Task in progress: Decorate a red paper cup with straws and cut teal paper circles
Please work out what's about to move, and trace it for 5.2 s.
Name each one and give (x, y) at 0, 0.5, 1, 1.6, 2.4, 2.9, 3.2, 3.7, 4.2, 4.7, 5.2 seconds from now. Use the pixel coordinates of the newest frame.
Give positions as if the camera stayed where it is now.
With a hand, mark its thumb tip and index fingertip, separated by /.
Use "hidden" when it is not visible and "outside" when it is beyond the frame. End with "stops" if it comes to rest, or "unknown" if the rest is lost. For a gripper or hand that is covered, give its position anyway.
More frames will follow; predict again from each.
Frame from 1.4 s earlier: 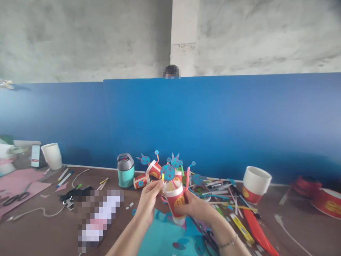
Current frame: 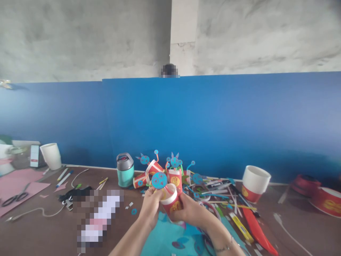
red paper cup with straws and teal face: (171, 202) (175, 194) (172, 198) (169, 199) (172, 205) (168, 215) (168, 218) (168, 216) (168, 222) (167, 219) (167, 219)
left hand: (170, 189)/(168, 191) (163, 179)/(162, 177) (176, 190)/(164, 171) (176, 193)/(162, 171) (182, 207)/(176, 180) (174, 208)/(159, 184) (171, 218)/(152, 188) (173, 222)/(155, 193) (169, 223)/(147, 199) (201, 238)/(195, 217) (192, 218)/(193, 220)
right hand: (171, 217)/(166, 206) (171, 203)/(167, 191) (169, 211)/(165, 199) (185, 175)/(181, 182) (179, 187)/(186, 197) (187, 198)/(182, 201) (181, 243)/(175, 237) (181, 245)/(175, 243) (193, 226)/(187, 224) (207, 233)/(193, 219) unknown

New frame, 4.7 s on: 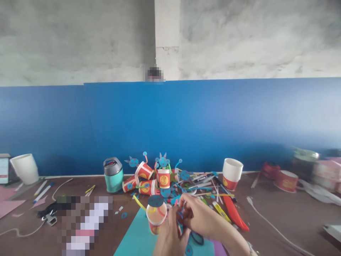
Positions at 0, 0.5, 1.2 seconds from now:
small teal paper circle: (180, 212) (176, 211) (177, 198)
left hand: (188, 228)/(182, 210) (179, 212)/(181, 214) (179, 215)/(180, 204)

